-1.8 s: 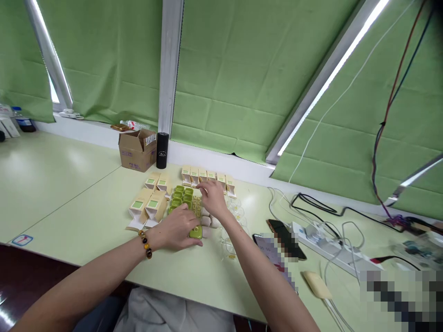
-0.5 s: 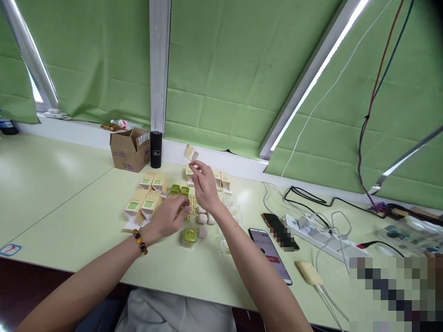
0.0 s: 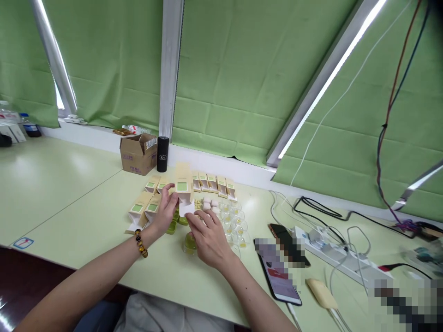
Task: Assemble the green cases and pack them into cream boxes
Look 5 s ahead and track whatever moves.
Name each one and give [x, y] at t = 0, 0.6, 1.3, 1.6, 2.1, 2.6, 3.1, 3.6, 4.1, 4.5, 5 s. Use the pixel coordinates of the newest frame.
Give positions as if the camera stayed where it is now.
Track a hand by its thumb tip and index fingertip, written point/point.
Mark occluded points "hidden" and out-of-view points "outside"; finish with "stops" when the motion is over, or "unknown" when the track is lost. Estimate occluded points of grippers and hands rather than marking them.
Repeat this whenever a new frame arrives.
cream box with green label: [183, 182] [196, 193] [196, 193] [203, 198] [203, 200] [208, 199] [204, 201] [203, 200] [204, 200] [204, 200] [198, 193]
left hand: [177, 192]/[176, 187] [189, 208]/[184, 193] [189, 213]/[184, 197] [192, 214]/[199, 203] [195, 215]/[201, 204] [197, 229]/[203, 201] [195, 218]/[197, 204] [193, 216]/[194, 206] [195, 216]/[194, 206] [195, 214]/[193, 209] [189, 208]/[192, 193]
right hand: [193, 230]/[181, 222] [204, 222]/[201, 207] [201, 226]/[195, 209] [204, 223]/[202, 207] [206, 218]/[203, 206] [210, 215]/[208, 203] [207, 219]/[204, 204] [202, 223]/[200, 206] [202, 222]/[201, 208] [205, 220]/[199, 210] [200, 233]/[191, 219]

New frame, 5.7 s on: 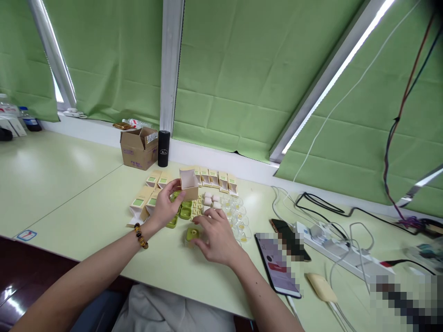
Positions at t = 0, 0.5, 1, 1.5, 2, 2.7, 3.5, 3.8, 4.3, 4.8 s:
cream box with green label: [189, 187] [193, 200] [188, 234] stops
assembled green and clear case: [192, 237] [202, 225] [208, 219] [201, 220] [194, 225] [188, 232] [189, 234] [189, 234] hidden hidden
left hand: [187, 191]/[184, 181] [189, 201]/[189, 189] [179, 238]/[184, 219] [187, 229]/[196, 224] [178, 228]/[190, 211] [178, 228]/[189, 210] [179, 224]/[183, 219] [184, 221]/[189, 212] [189, 224]/[192, 216] [183, 224]/[188, 226]
right hand: [193, 239]/[192, 225] [199, 231]/[198, 217] [209, 223]/[208, 208] [205, 226]/[203, 207] [195, 233]/[194, 218] [193, 228]/[189, 230] [207, 223]/[205, 215] [206, 225]/[205, 218] [198, 227]/[201, 222] [197, 235]/[196, 231]

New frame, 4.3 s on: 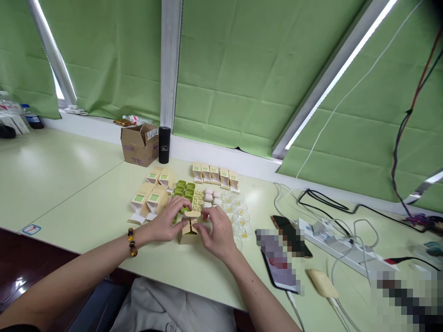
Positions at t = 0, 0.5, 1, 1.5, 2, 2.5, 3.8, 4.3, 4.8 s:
cream box with green label: [190, 231] [189, 233] [188, 234] [187, 232] [188, 231] [192, 229] [193, 224] [185, 162] [181, 167]
left hand: [189, 220]/[192, 212] [183, 219]/[188, 222] [185, 229]/[183, 230] [183, 230]/[182, 233] [182, 226]/[180, 230] [180, 214]/[171, 224] [193, 236]/[202, 218] [184, 164]/[188, 156] [182, 172]/[186, 162]
right hand: [198, 223]/[201, 218] [197, 231]/[196, 227] [198, 231]/[196, 233] [196, 233]/[194, 237] [198, 238]/[194, 237] [206, 231]/[201, 223] [218, 218]/[215, 210] [216, 219]/[211, 210] [213, 222]/[208, 214]

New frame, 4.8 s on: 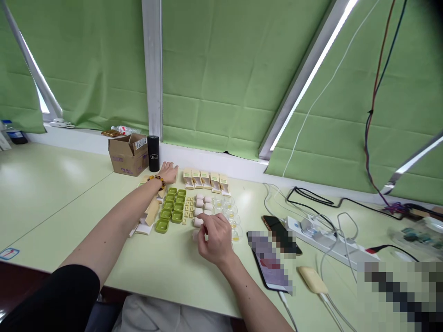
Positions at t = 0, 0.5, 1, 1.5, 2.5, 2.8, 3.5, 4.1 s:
green case lid: [161, 226] [161, 226] [161, 226] [161, 226] [192, 208] [191, 212] stops
left hand: [173, 179]/[177, 170] [171, 187]/[173, 183] [174, 185]/[176, 178] [164, 207]/[161, 212] [182, 210]/[183, 216] [183, 216]/[184, 220] [185, 216]/[191, 206] [185, 213]/[186, 210]
right hand: [203, 228]/[197, 220] [198, 233]/[191, 224] [199, 234]/[192, 224] [195, 236]/[187, 229] [202, 220]/[198, 217] [198, 219]/[197, 209] stops

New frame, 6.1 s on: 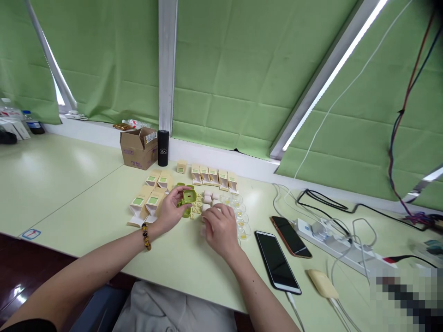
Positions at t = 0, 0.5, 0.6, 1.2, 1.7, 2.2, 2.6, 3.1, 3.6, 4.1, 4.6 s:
green case lid: [189, 196] [190, 197] [189, 197] [191, 197] [197, 203] [202, 213] [201, 215] [202, 217] [199, 206] [203, 211] [202, 212]
small pale yellow insert: [192, 216] [193, 218] [193, 218] [195, 220] [207, 216] [207, 214] [204, 216] [202, 213] [201, 210] stops
left hand: [193, 204]/[189, 189] [192, 204]/[191, 190] [191, 204]/[190, 190] [192, 203]/[193, 186] [197, 209]/[195, 192] [199, 214]/[206, 202] [199, 217]/[206, 205] [201, 219]/[208, 209] [198, 209]/[201, 198] [199, 209]/[198, 200] [198, 207]/[196, 210]
right hand: [207, 218]/[201, 217] [194, 227]/[192, 229] [195, 226]/[192, 226] [200, 223]/[192, 219] [211, 217]/[207, 213] [211, 215]/[207, 212] [210, 215]/[205, 213] [209, 216]/[203, 215] [210, 218]/[208, 207] [205, 216]/[207, 204] [205, 216]/[205, 204]

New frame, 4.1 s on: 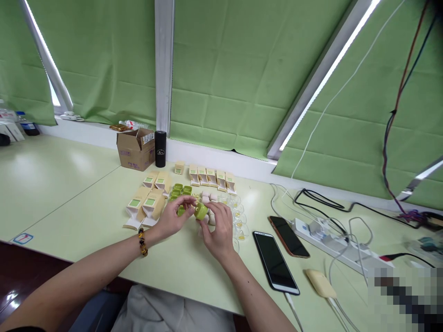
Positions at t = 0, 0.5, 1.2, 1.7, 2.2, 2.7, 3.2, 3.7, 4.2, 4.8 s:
left hand: [197, 210]/[196, 202] [196, 208]/[194, 212] [196, 208]/[194, 210] [192, 205]/[193, 200] [196, 217]/[203, 202] [195, 217]/[201, 202] [195, 217]/[200, 203] [195, 218]/[200, 203] [196, 218]/[196, 203] [188, 206]/[189, 218]
right hand: [203, 217]/[205, 205] [203, 217]/[203, 205] [205, 217]/[204, 205] [208, 217]/[207, 203] [205, 219]/[206, 203] [205, 220]/[198, 212] [205, 220]/[198, 212] [205, 221]/[197, 212] [203, 221]/[205, 205] [199, 222]/[199, 206]

